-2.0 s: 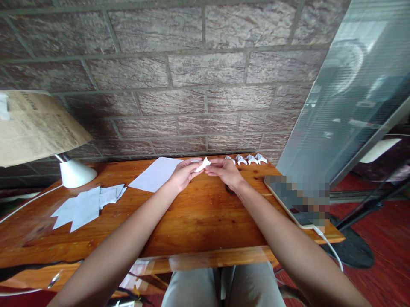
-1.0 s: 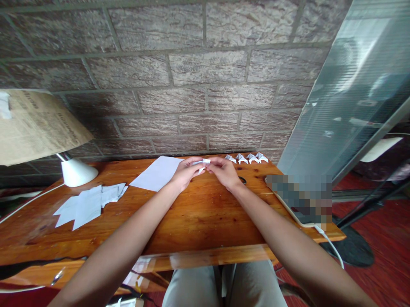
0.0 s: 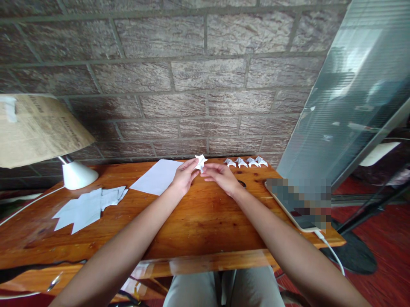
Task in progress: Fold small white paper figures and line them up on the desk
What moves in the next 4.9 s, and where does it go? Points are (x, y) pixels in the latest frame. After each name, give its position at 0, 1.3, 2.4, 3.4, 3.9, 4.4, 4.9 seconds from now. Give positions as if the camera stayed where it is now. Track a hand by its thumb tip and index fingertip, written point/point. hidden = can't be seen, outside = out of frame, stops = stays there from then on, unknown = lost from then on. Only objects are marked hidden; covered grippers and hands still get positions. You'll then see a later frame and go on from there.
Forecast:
small folded white paper figure: (201, 163) (199, 162) (223, 165) (217, 162) stops
left hand: (199, 160)/(199, 158) (203, 162)/(200, 156) (199, 162)/(197, 160) (201, 166)/(201, 165) stops
right hand: (203, 169)/(202, 167) (203, 169)/(201, 164) (227, 158)/(224, 160) (219, 168)/(220, 170) (211, 170)/(214, 169) (211, 172)/(214, 172) (215, 169)/(216, 165)

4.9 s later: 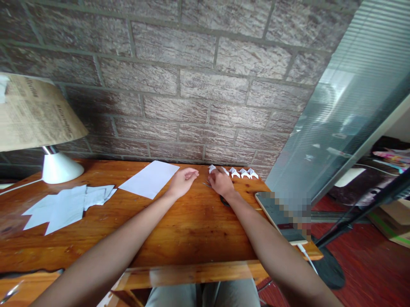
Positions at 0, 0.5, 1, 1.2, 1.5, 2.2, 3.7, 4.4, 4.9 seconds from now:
white paper sheet with red stamp: (150, 179) (150, 179) (150, 179) (150, 179) (150, 179) (151, 177) (204, 164) (204, 173) (198, 176)
black-handled scissors: (222, 198) (222, 198) (222, 198) (222, 198) (222, 198) (223, 194) (208, 202) stops
left hand: (198, 172)/(199, 173) (169, 175)/(172, 171) (168, 175)/(173, 171) (167, 175)/(173, 171) (168, 176)/(173, 171) (170, 183)/(174, 168) (181, 158)/(182, 159) (191, 163)/(191, 160) (184, 161)/(183, 161)
right hand: (209, 176)/(211, 172) (209, 172)/(211, 171) (216, 171)/(214, 170) (218, 171)/(215, 168) (219, 172)/(215, 171) (210, 187)/(213, 182) (210, 162)/(208, 163) (207, 162)/(210, 157) (204, 171)/(199, 166)

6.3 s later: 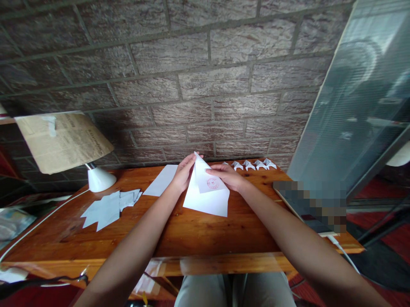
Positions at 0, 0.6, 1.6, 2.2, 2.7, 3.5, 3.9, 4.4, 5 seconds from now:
white paper sheet with red stamp: (206, 188) (202, 195) (203, 195) (205, 195) (205, 191) (210, 187) (209, 183) (205, 180) (211, 181)
left hand: (198, 156)/(200, 153) (199, 159)/(201, 159) (204, 163)/(204, 160) (204, 162)/(206, 162) (200, 160)/(202, 159) (203, 163)/(205, 166) (199, 162)/(201, 165) (195, 160)/(197, 169) (197, 161)/(202, 165)
right hand: (207, 172)/(205, 172) (203, 177)/(205, 179) (201, 183)/(202, 181) (200, 181)/(203, 180) (201, 182)/(204, 183) (205, 178)/(207, 179) (207, 171)/(209, 180) (207, 170)/(212, 180) (219, 176)/(221, 185)

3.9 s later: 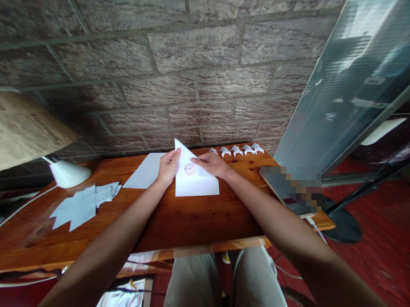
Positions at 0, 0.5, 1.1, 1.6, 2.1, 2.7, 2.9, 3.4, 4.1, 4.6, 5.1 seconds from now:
white paper sheet with red stamp: (193, 174) (189, 171) (195, 171) (194, 168) (194, 167) (200, 181) (200, 187) (204, 196) (203, 202) (200, 208) (200, 209)
left hand: (181, 151)/(184, 155) (176, 150)/(181, 159) (179, 151)/(185, 154) (176, 151)/(183, 153) (175, 150)/(182, 155) (189, 158)/(194, 163) (193, 162)/(196, 166) (202, 168)/(203, 173) (197, 160)/(201, 161) (200, 168)/(202, 163) (200, 166)/(202, 163)
right hand: (190, 161)/(194, 170) (190, 161)/(197, 170) (203, 167)/(207, 175) (203, 164)/(205, 171) (208, 159)/(209, 166) (203, 166)/(201, 166) (202, 169)/(201, 167) (204, 167)/(203, 169) (201, 175)/(203, 175) (198, 180)/(196, 178) (197, 179)/(195, 177)

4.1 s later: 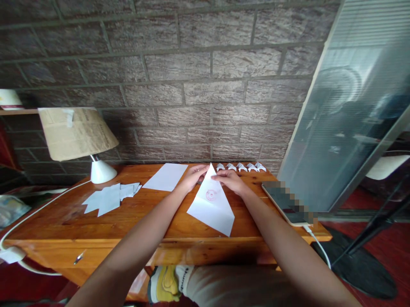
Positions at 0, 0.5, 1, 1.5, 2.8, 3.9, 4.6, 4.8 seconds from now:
white paper sheet with red stamp: (212, 202) (209, 207) (209, 208) (207, 209) (210, 206) (213, 194) (213, 183) (213, 183)
right hand: (212, 178)/(213, 179) (209, 181)/(207, 182) (209, 181)/(206, 181) (208, 182)/(206, 184) (208, 178)/(210, 183) (217, 167)/(217, 174) (216, 172)/(216, 176) (217, 172)/(217, 176)

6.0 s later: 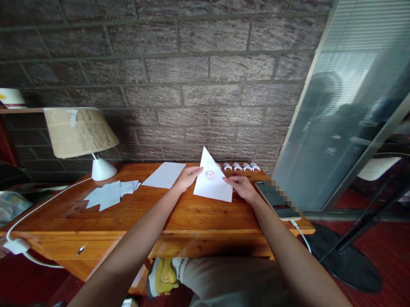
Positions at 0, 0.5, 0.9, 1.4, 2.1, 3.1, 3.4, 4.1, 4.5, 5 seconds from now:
white paper sheet with red stamp: (211, 179) (210, 178) (208, 177) (215, 186) (209, 222) (217, 208) (219, 211) stops
left hand: (203, 169)/(206, 170) (204, 168)/(206, 170) (202, 167)/(203, 169) (209, 173)/(210, 175) (217, 182)/(217, 180) (212, 173)/(212, 171) (215, 177)/(215, 177) (210, 171)/(210, 171) (217, 181)/(217, 183) (219, 183)/(216, 186)
right hand: (224, 179)/(225, 186) (226, 184)/(226, 185) (226, 184)/(225, 184) (226, 180)/(223, 181) (215, 195)/(211, 196) (217, 188)/(216, 196) (216, 190)/(216, 195) (217, 187)/(216, 193) (216, 190)/(220, 198) (216, 190)/(218, 197)

